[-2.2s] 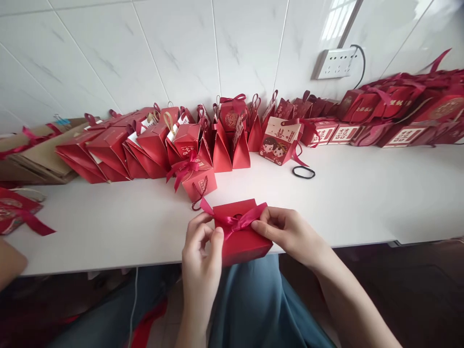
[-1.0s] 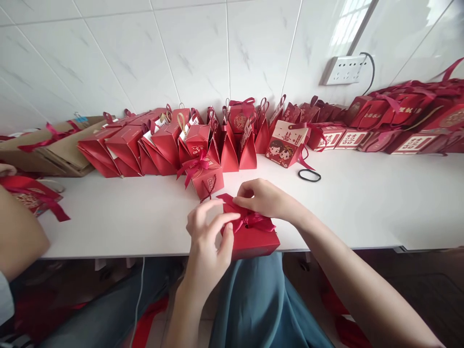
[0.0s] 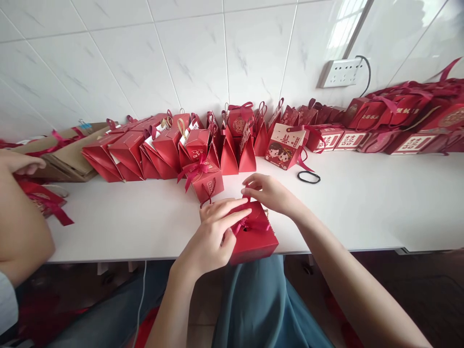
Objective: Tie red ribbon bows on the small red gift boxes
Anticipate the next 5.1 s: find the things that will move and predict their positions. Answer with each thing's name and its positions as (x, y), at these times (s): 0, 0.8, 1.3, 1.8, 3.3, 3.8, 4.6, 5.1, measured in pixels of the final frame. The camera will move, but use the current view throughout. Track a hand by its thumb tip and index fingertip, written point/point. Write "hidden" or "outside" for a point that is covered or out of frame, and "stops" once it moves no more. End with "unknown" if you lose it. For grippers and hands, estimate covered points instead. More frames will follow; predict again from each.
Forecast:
left hand: (226, 229)/(252, 213) (229, 227)/(217, 249) (225, 226)/(218, 246) (220, 219)/(216, 226) (229, 224)/(250, 212) (230, 222)/(245, 207) (237, 223)/(242, 213) (216, 220)/(211, 244)
right hand: (244, 192)/(247, 192) (259, 216)/(273, 230) (266, 212)/(287, 225) (242, 204)/(244, 205) (252, 187)/(258, 194) (247, 183)/(256, 191) (266, 219)/(282, 235) (265, 221)/(282, 237)

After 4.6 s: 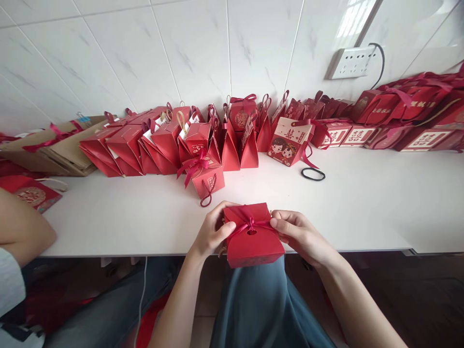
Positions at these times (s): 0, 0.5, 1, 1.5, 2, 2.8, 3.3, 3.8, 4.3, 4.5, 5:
small red gift box: (253, 236) (252, 236) (254, 236) (253, 230) (256, 212) (256, 226) (258, 233) (258, 232) (261, 238) stops
red satin ribbon: (251, 222) (250, 224) (252, 225) (253, 216) (258, 202) (253, 213) (258, 221) (259, 223) (261, 231) stops
left hand: (237, 221)/(242, 210) (215, 218)/(210, 242) (226, 226)/(215, 246) (227, 225)/(225, 224) (231, 214)/(217, 198) (213, 203)/(222, 203) (227, 197)/(230, 197) (236, 247)/(235, 269) (243, 274)/(241, 304) (231, 265)/(223, 288) (236, 229)/(231, 243)
right hand: (268, 218)/(284, 234) (267, 219)/(284, 236) (273, 221)/(288, 237) (276, 217)/(290, 238) (296, 254)/(296, 275) (266, 263)/(289, 199) (264, 261)/(276, 203) (264, 261)/(274, 199) (275, 267)/(271, 200) (276, 271)/(268, 203) (308, 262)/(300, 220)

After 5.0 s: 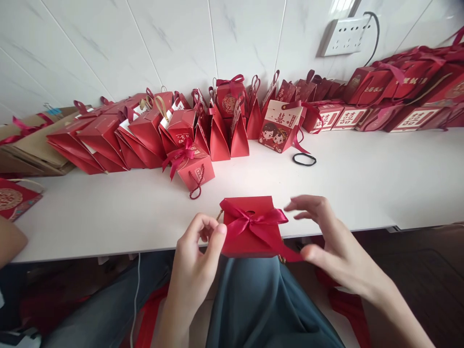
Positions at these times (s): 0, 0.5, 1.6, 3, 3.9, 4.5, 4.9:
left hand: (223, 222)/(219, 235) (242, 254)/(244, 275) (239, 234)/(253, 230) (247, 224)/(249, 218) (204, 211)/(202, 216) (239, 220)/(220, 239) (233, 211)/(219, 233)
right hand: (295, 250)/(288, 207) (273, 261)/(275, 248) (257, 256)/(256, 272) (281, 224)/(292, 248) (398, 186)/(410, 218) (272, 208)/(283, 229) (278, 208)/(285, 214)

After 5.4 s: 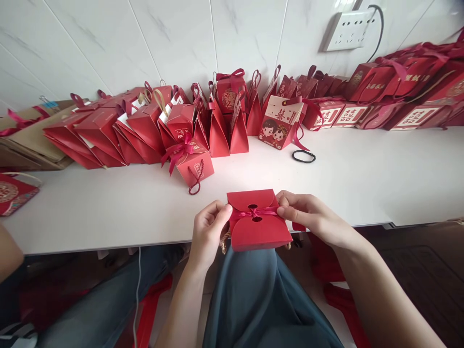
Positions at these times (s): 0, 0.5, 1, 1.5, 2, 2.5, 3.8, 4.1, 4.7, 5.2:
red satin ribbon: (256, 213) (256, 209) (251, 207) (242, 205) (244, 200) (244, 200) (254, 200) (255, 200) (256, 207) (259, 210)
left hand: (230, 205)/(221, 225) (232, 203)/(221, 221) (231, 205)/(225, 215) (223, 216)/(232, 215) (245, 200)/(253, 201) (237, 186)/(236, 187) (251, 194)/(255, 211) (250, 192)/(244, 218) (240, 212)/(240, 226) (236, 216)/(237, 230)
right hand: (274, 206)/(289, 220) (282, 198)/(297, 214) (273, 198)/(280, 215) (250, 198)/(240, 202) (248, 199)/(239, 205) (250, 198)/(245, 204) (261, 207)/(262, 207) (264, 201)/(259, 204) (287, 198)/(277, 206) (296, 207)/(290, 213)

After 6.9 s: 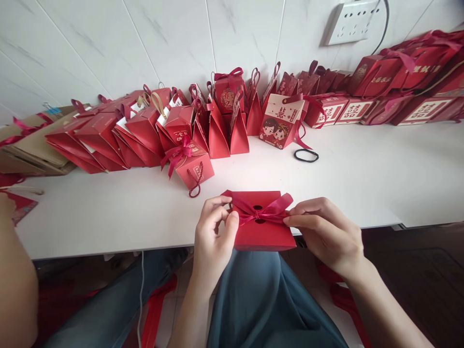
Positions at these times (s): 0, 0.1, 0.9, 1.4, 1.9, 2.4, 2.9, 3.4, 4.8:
small red gift box: (262, 221) (262, 221) (266, 223) (261, 221) (266, 219) (271, 221) stops
red satin ribbon: (258, 215) (258, 215) (258, 214) (253, 213) (262, 210) (267, 211) (268, 214) (266, 213) (264, 215)
left hand: (231, 212)/(226, 233) (231, 212)/(226, 233) (238, 213)/(232, 231) (233, 217)/(231, 221) (238, 218)/(258, 206) (241, 218)/(263, 208) (243, 220)/(264, 210) (242, 219)/(264, 210) (245, 218)/(263, 192)
right hand: (298, 216)/(286, 225) (297, 215)/(287, 225) (274, 197)/(266, 202) (249, 192)/(252, 198) (282, 174)/(283, 189) (277, 185)/(282, 196) (284, 189)/(276, 184) (277, 175)/(285, 185) (282, 223)/(309, 236)

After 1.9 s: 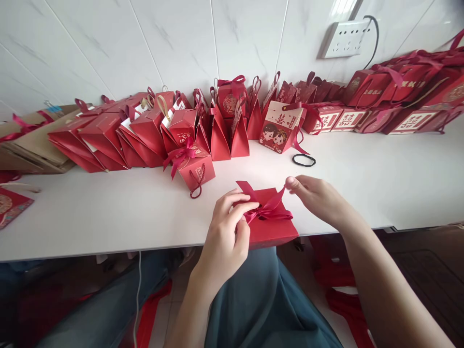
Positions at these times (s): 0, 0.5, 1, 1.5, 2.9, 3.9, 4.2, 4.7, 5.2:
left hand: (239, 218)/(259, 207) (243, 218)/(264, 209) (244, 220)/(265, 211) (243, 219)/(264, 211) (246, 219)/(264, 194) stops
right hand: (281, 176)/(282, 191) (278, 187)/(281, 197) (284, 190)/(276, 185) (278, 177)/(285, 187) (282, 223)/(307, 235) (289, 223)/(290, 221) (296, 216)/(288, 214) (293, 211)/(286, 207) (290, 218)/(291, 225)

